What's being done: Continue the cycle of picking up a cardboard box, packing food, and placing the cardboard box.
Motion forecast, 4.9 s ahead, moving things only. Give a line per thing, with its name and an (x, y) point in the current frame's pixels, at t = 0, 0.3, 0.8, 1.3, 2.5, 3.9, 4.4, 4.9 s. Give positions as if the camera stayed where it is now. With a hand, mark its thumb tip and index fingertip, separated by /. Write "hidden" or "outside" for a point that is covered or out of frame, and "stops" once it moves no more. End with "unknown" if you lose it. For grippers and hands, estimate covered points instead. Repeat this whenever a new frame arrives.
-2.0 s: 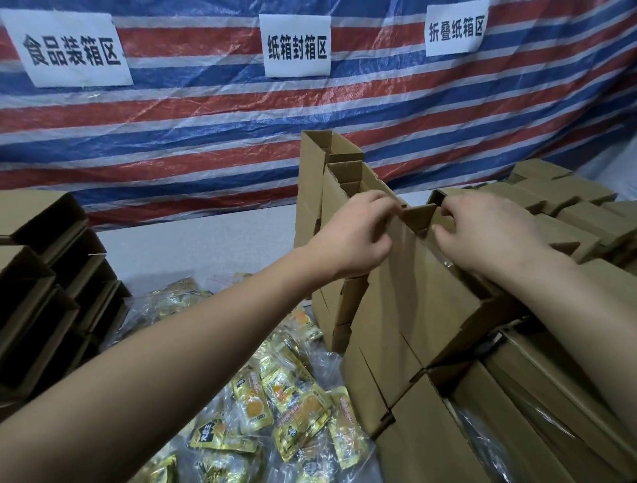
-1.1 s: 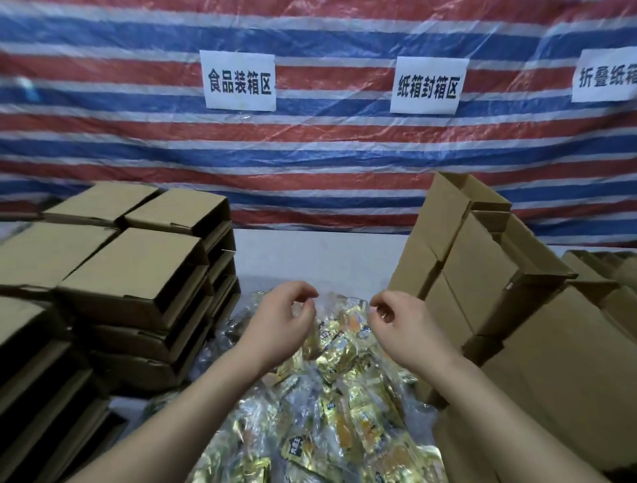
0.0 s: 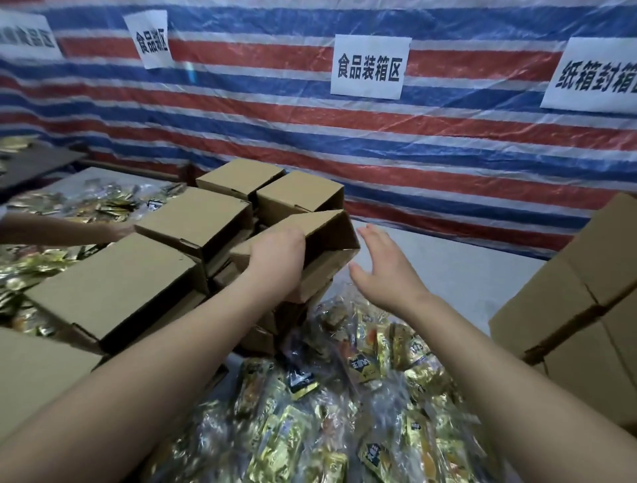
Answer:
open cardboard box: (307, 251) (375, 294) outside outside outside outside outside outside
clear bag of gold snack packets: (420, 443) (420, 443) (420, 443) (420, 443) (429, 466) (498, 468) outside outside
left hand: (287, 254)/(291, 236) (340, 260)/(349, 258) (404, 448)/(400, 447) outside (408, 455)/(431, 450) (430, 447)/(419, 407) outside outside
right hand: (351, 261)/(358, 226) (387, 258)/(385, 246) (441, 475)/(451, 481) outside (487, 479)/outside (490, 435)/(482, 414) outside outside

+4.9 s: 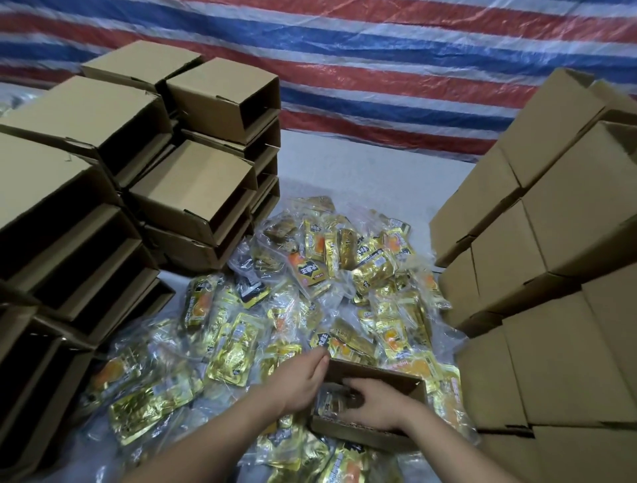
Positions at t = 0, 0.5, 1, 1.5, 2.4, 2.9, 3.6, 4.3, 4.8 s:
open cardboard box: (366, 410) (365, 409) (365, 411) (371, 411) (366, 395) (366, 395) (366, 395) (366, 395) (360, 413)
clear bag of gold snack packets: (336, 403) (340, 407) (346, 410) (360, 404) (360, 404) (360, 404) (360, 404) (360, 404) hidden
clear bag of gold snack packets: (309, 271) (309, 271) (309, 271) (309, 271) (308, 269) (326, 275) (383, 275) (385, 332) (349, 398)
left hand: (330, 356)/(327, 368) (327, 358)/(330, 368) (329, 360)/(332, 372) (338, 353)/(337, 363) (317, 268)/(303, 277) (325, 289)/(326, 288) (364, 287)/(376, 253) (340, 328)/(339, 325) (326, 356)/(332, 371)
right hand: (338, 413)/(338, 386) (343, 397)/(344, 414) (353, 402)/(364, 416) (388, 353)/(389, 375) (383, 315)/(388, 335) (379, 308)/(377, 320) (403, 287)/(374, 232) (378, 356)/(366, 313) (330, 405)/(335, 384)

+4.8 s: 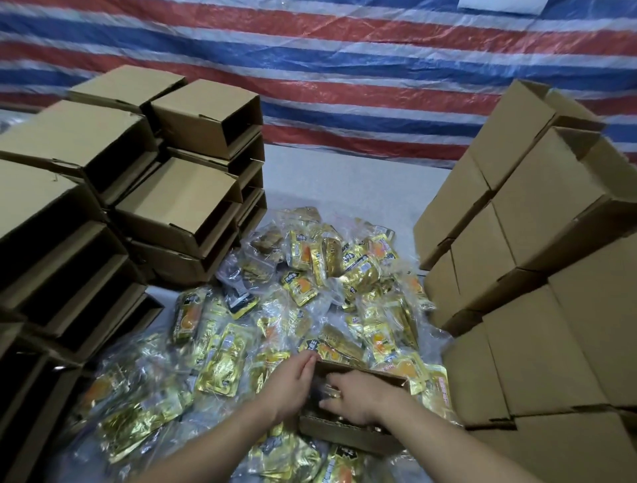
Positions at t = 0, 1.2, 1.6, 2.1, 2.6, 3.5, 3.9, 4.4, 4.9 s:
open cardboard box: (350, 413) (351, 416) (348, 412) (367, 400) (492, 409) outside outside outside outside
clear bag of gold snack packets: (333, 393) (335, 414) (379, 419) stops
left hand: (315, 358)/(321, 372) (313, 363)/(321, 376) (316, 363)/(324, 374) (361, 393)/(361, 363) (486, 405)/(504, 407) outside outside outside outside
right hand: (320, 406)/(326, 386) (341, 402)/(348, 422) (358, 380)/(353, 369) (386, 382)/(385, 362) (535, 376)/(523, 352) outside outside outside outside

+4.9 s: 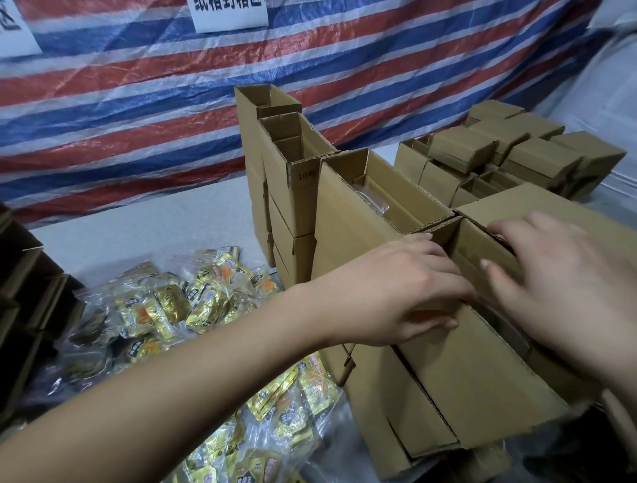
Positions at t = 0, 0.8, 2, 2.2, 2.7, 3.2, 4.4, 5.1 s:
open cardboard box: (483, 344) (434, 383) hidden hidden hidden hidden hidden hidden
open cardboard box: outside outside outside outside outside outside (183, 460) (172, 462)
clear bag of gold snack packets: outside outside outside outside outside outside outside (59, 475)
left hand: (451, 313)/(466, 288) (279, 265)/(294, 250) outside outside outside outside (119, 455)/(84, 460) (96, 482)/outside
right hand: (486, 264)/(494, 239) (334, 261)/(341, 226) (93, 382)/(99, 362) outside outside outside (181, 411)/(207, 403) (161, 406)/(180, 400)

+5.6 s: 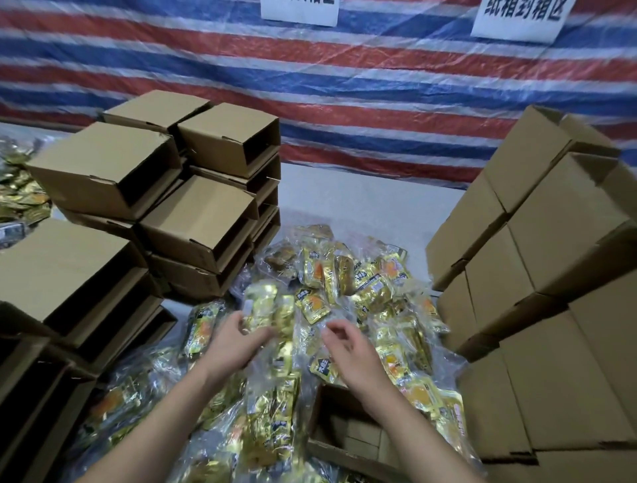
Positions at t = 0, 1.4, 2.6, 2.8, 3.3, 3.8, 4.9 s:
open cardboard box: (353, 433) (359, 443) (372, 437) (376, 432) (363, 432) (368, 433) (373, 435)
clear bag of gold snack packets: (269, 324) (356, 404) (350, 434) (352, 429) (362, 432) stops
clear bag of gold snack packets: (274, 413) (274, 413) (274, 413) (274, 413) (274, 413) (274, 413) (272, 391)
left hand: (280, 331)/(258, 325) (336, 391)/(336, 373) (334, 384)/(337, 377) (339, 385)/(343, 380) (340, 384)/(342, 380) (325, 371)/(318, 352) (293, 392)/(266, 393)
right hand: (317, 327)/(321, 323) (345, 436)/(359, 394) (339, 407)/(337, 419) (372, 438)/(373, 450) (358, 380)/(363, 402) (371, 393)/(374, 404) (367, 399)/(380, 390)

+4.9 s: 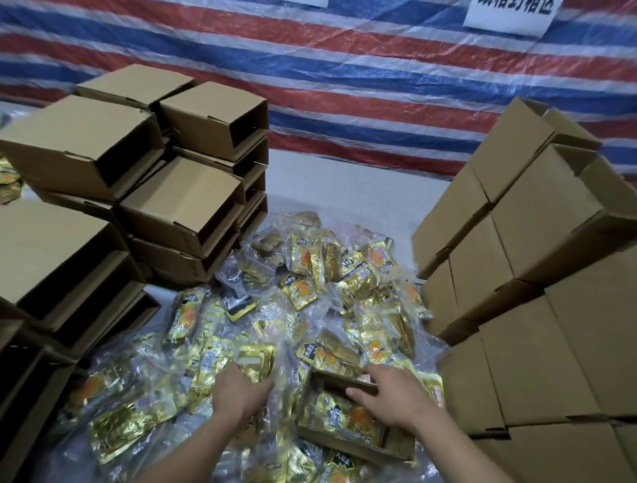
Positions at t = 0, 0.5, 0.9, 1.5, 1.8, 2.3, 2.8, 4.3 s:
open cardboard box: (353, 418) (355, 416) (355, 416) (355, 416) (356, 417) (345, 426) (354, 415) (366, 428)
clear bag of gold snack packets: (254, 378) (340, 272) (392, 286) (418, 324) (415, 351) (344, 402) (326, 408) (357, 425)
left hand: (275, 380)/(248, 381) (348, 283)/(332, 259) (393, 275)/(375, 244) (377, 296)/(365, 292) (327, 353)/(322, 332) (323, 363)/(322, 376) (321, 363)/(319, 379) (327, 372)/(330, 387)
right hand: (348, 385)/(361, 375) (367, 239)/(334, 240) (410, 243)/(352, 248) (422, 290)/(411, 277) (405, 317)/(410, 305) (333, 431)/(330, 366) (316, 427)/(324, 391) (387, 408)/(385, 391)

